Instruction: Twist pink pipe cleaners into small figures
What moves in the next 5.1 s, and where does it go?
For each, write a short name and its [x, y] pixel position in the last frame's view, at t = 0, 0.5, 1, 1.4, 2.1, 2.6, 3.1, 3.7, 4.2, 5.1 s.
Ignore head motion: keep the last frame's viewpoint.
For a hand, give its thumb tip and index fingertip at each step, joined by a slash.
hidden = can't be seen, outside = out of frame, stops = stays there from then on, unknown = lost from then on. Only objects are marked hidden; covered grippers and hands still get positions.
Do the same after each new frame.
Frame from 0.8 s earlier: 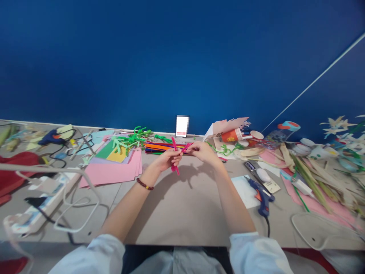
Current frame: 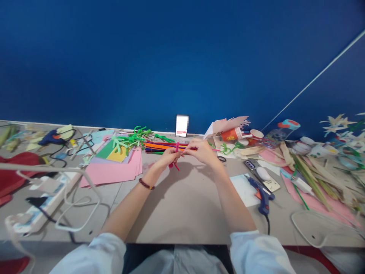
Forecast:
left hand: [184, 153]/[182, 157] [182, 152]/[181, 157] [182, 150]/[182, 156] [185, 153]/[182, 158] [180, 146]/[181, 153] [181, 147]/[178, 151] [181, 150]/[179, 152] [181, 147]/[178, 151] [188, 159]/[185, 164] [179, 146]/[178, 151]

